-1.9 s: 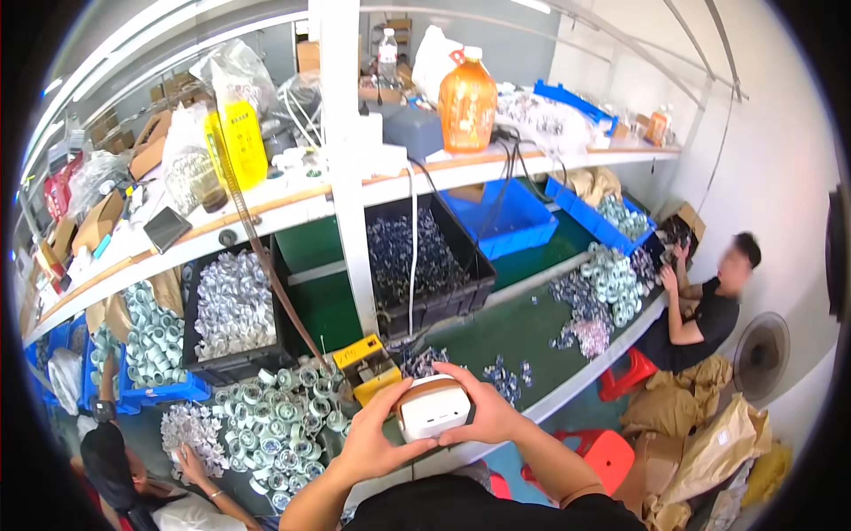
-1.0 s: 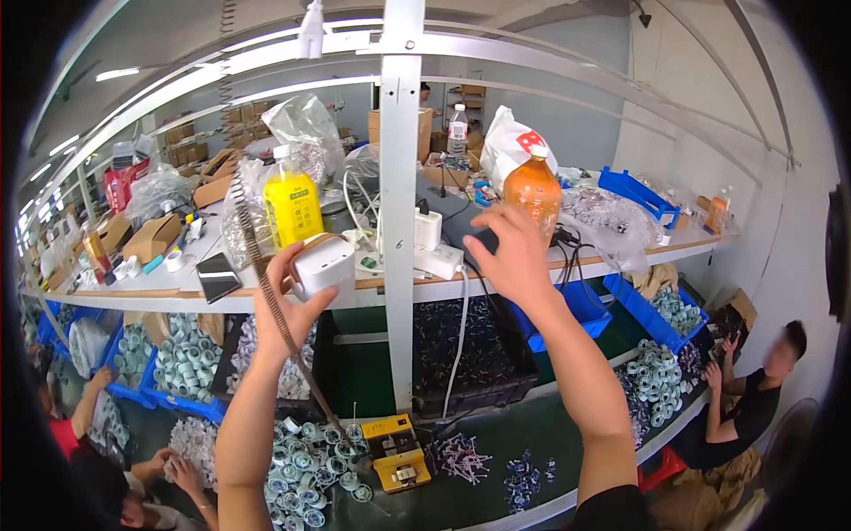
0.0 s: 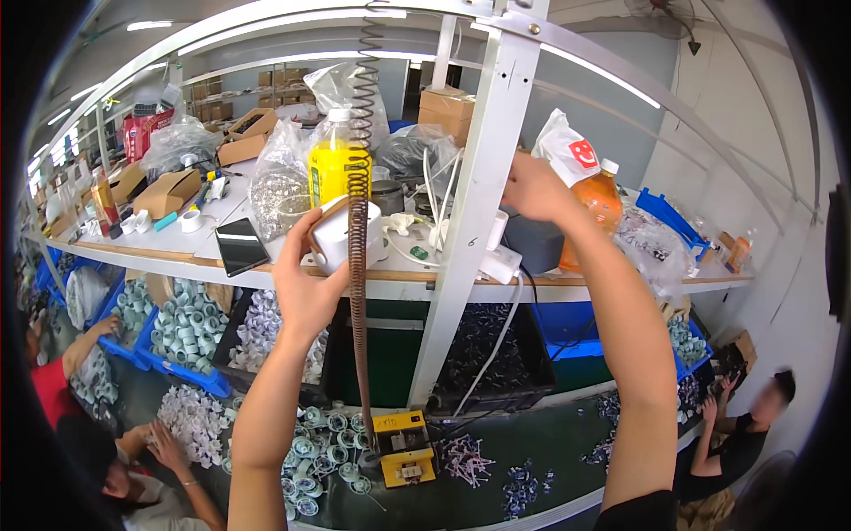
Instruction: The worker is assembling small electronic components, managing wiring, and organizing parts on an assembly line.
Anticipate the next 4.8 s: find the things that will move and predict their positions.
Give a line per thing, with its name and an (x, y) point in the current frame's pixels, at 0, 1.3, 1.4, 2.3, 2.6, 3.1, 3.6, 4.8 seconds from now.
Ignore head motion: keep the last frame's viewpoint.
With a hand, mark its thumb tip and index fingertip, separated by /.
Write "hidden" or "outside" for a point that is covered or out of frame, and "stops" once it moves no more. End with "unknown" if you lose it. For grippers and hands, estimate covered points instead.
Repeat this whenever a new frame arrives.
white device with brown strap: (346, 234) (319, 221) (320, 230) (376, 241) (378, 238) (367, 238) (361, 237) (358, 232)
white charging cable: (436, 192) hidden hidden (454, 179) (460, 177) (461, 186) (438, 185) (451, 186)
left hand: (353, 260)/(316, 212) (316, 242)/(284, 203) (316, 248)/(275, 209) (389, 266)/(359, 222) (390, 260)/(362, 214) (378, 260)/(343, 215) (367, 258)/(337, 217) (370, 264)/(333, 213)
right hand: (496, 182)/(497, 179) (368, 327)/(373, 312) (365, 317)/(367, 302) (413, 172)/(416, 166) (408, 192)/(415, 182) (387, 214)/(406, 204) (390, 215)/(401, 210) (390, 188)/(404, 173)

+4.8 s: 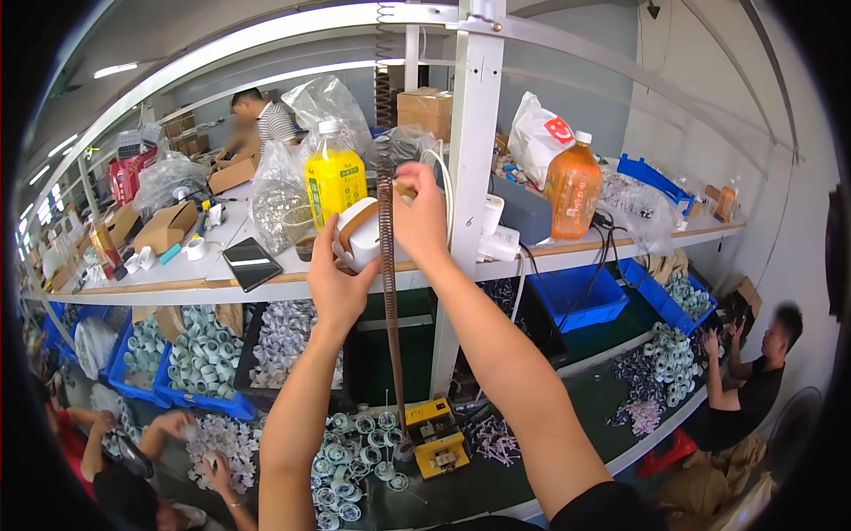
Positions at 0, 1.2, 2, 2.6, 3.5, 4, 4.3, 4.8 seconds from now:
white charging cable: (440, 177) (429, 148) (429, 134) (427, 136) (389, 213) (397, 209) stops
round black jar: hidden hidden hidden hidden hidden hidden (378, 191) (374, 174)
left hand: (377, 260)/(335, 218) (385, 255)/(324, 237) (382, 253)/(323, 233) (385, 248)/(323, 228) (381, 261)/(340, 224) (385, 261)/(337, 228) (386, 264)/(338, 234) (393, 270)/(340, 241)
right hand: (385, 187)/(395, 172) (374, 221)/(382, 215) (369, 223)/(377, 214) (372, 224)/(372, 216) (409, 162)/(428, 157) (466, 108)/(464, 106) (391, 179)/(378, 160) (385, 198)/(366, 160)

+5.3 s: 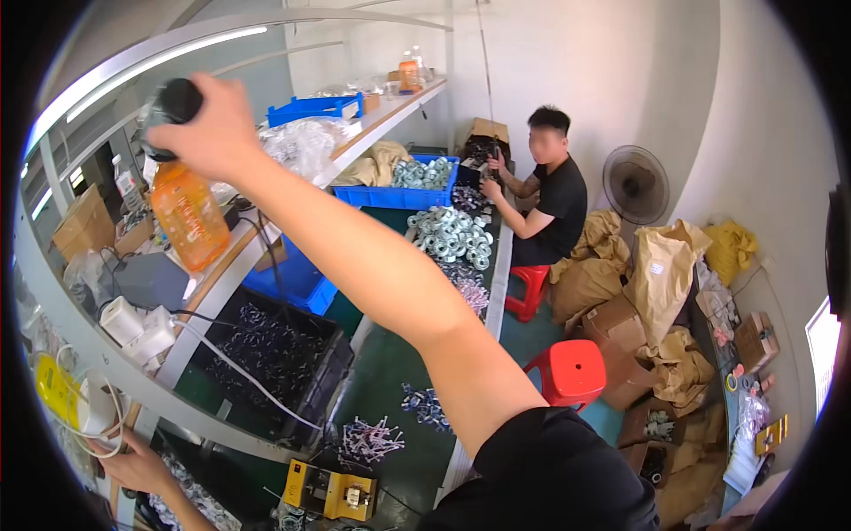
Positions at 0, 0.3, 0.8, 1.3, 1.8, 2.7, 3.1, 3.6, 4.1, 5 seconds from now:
white device with brown strap: (101, 405) (95, 411) (95, 408) (94, 424) (100, 415) (104, 419) (99, 418) (96, 405) stops
white charging cable: (90, 398) (90, 398) (90, 398) (90, 398) (90, 398) (90, 398) (90, 398) (90, 398) (90, 398) (95, 430)
round black jar: (170, 117) (414, 174) (449, 241) (432, 269) (174, 217) hidden hidden hidden hidden hidden
left hand: (111, 426)/(85, 432) (110, 429)/(85, 434) (109, 427)/(84, 432) (107, 436)/(83, 443) (125, 430)/(90, 440) (129, 432)/(95, 443) (125, 431)/(91, 443) (114, 423)/(86, 428) (108, 386)/(74, 398) (113, 396)/(81, 406)
right hand: (156, 135)/(192, 91) (448, 173)/(421, 167) (483, 243)/(451, 238) (463, 265)/(433, 259) (177, 231)/(180, 181) (151, 249)/(148, 233) (147, 270)/(141, 268) (210, 357)/(209, 351) (271, 414)/(261, 403) (74, 377)/(66, 376)

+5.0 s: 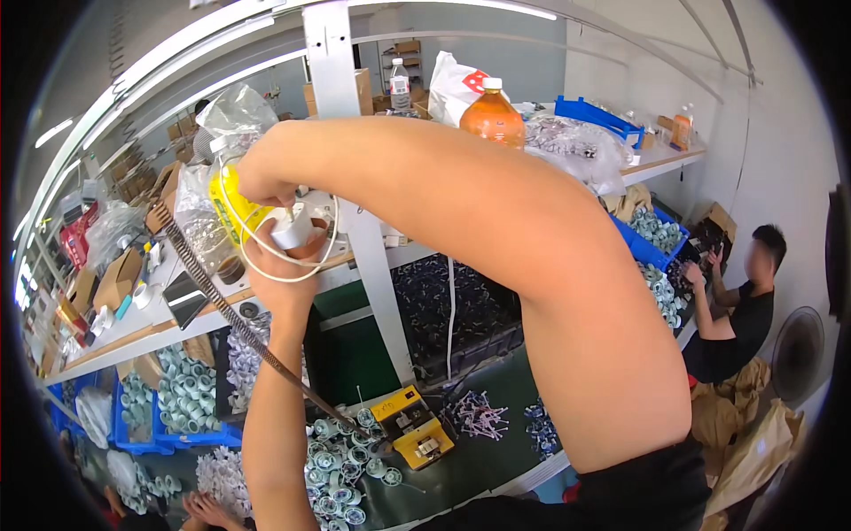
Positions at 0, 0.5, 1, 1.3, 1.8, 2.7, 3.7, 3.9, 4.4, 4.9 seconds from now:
white charging cable: (279, 246) (296, 205) (251, 194) (295, 171) (284, 147) (270, 155) stops
thin black cable: hidden hidden hidden hidden hidden hidden (405, 139) (391, 118) (424, 193) (408, 182)
left hand: (317, 234)/(272, 219) (315, 238)/(270, 224) (318, 241)/(271, 224) (317, 239)/(272, 220) (304, 250)/(267, 222) (309, 244)/(266, 224) (306, 267)/(258, 232) (285, 292)/(248, 276) (443, 237)/(437, 229) (414, 216)/(417, 186)
right hand: (287, 195)/(274, 189) (275, 101)/(269, 83) (295, 110)/(281, 103) (374, 156)/(369, 151) (341, 149)/(335, 149) (371, 127)/(374, 121) (423, 99)/(410, 93) (424, 103)/(417, 94) (397, 157)/(394, 139) (414, 202)/(408, 187)

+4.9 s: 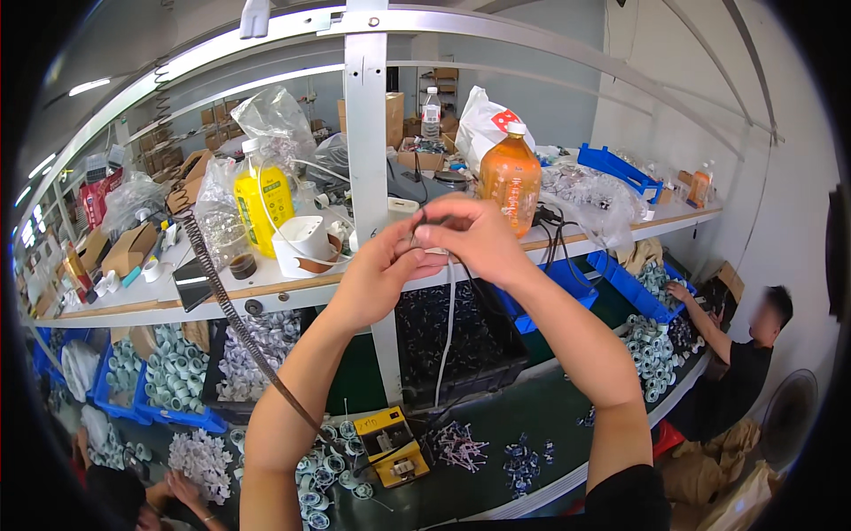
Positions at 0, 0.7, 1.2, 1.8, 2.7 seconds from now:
thin black cable: (420, 212) (396, 176) (394, 181) (399, 175) hidden
left hand: (420, 247)/(427, 218) (331, 196)/(369, 195) (341, 202)/(377, 204) (341, 202)/(379, 204) (336, 207)/(371, 211)
right hand: (422, 233)/(419, 217) (401, 193)/(407, 186) (397, 194)/(404, 187) (400, 188)/(396, 169) (402, 201)/(393, 188)

